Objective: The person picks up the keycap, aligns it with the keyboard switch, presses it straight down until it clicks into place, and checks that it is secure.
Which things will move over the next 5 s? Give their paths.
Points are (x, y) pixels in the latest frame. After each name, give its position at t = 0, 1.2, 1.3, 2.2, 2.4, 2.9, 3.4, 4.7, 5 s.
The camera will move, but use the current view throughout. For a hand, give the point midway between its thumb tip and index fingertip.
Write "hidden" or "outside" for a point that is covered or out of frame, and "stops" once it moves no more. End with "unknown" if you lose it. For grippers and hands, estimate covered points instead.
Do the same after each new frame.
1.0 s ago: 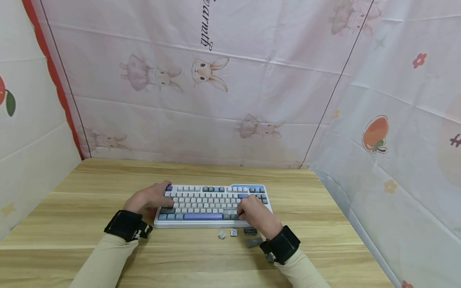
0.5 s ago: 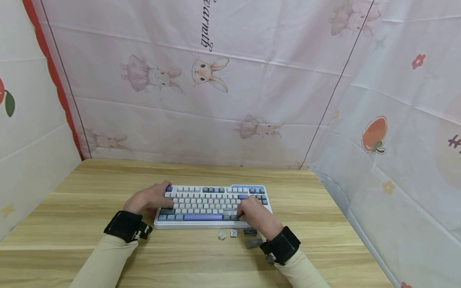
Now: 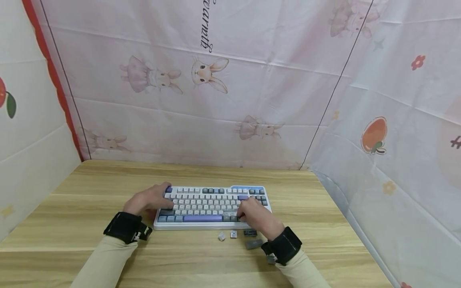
small gray keycap: (271, 260) (271, 260) (271, 260) (271, 260) (271, 260) (271, 260) (270, 258) (271, 251) (270, 245)
right hand: (235, 218) (241, 222) (243, 223) (253, 236) (255, 240) (259, 248) (265, 258) (265, 252) (263, 247)

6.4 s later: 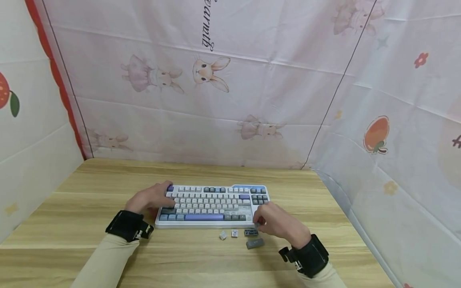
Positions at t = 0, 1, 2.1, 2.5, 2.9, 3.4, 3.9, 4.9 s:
small gray keycap: (257, 225) (252, 219) (250, 216) stops
right hand: (253, 226) (248, 220) (245, 215) stops

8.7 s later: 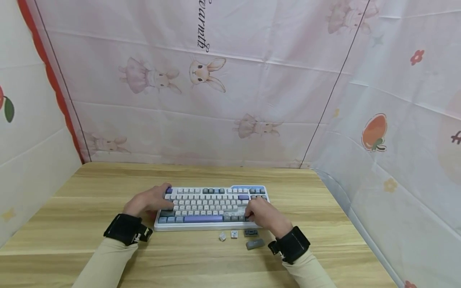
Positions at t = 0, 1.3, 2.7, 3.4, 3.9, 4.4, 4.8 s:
right hand: (244, 217) (243, 215) (258, 194) stops

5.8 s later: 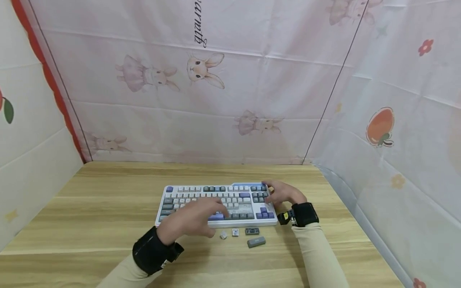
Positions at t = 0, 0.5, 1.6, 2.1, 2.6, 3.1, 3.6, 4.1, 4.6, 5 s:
small white keycap: (223, 235) (223, 235) (222, 238) (223, 233) (224, 228) (224, 225) (224, 219) (223, 206) (223, 200) (227, 200)
left hand: (217, 224) (224, 236) (216, 237) (221, 235) (223, 229) (225, 227) (226, 221) (225, 209) (225, 204) (228, 203)

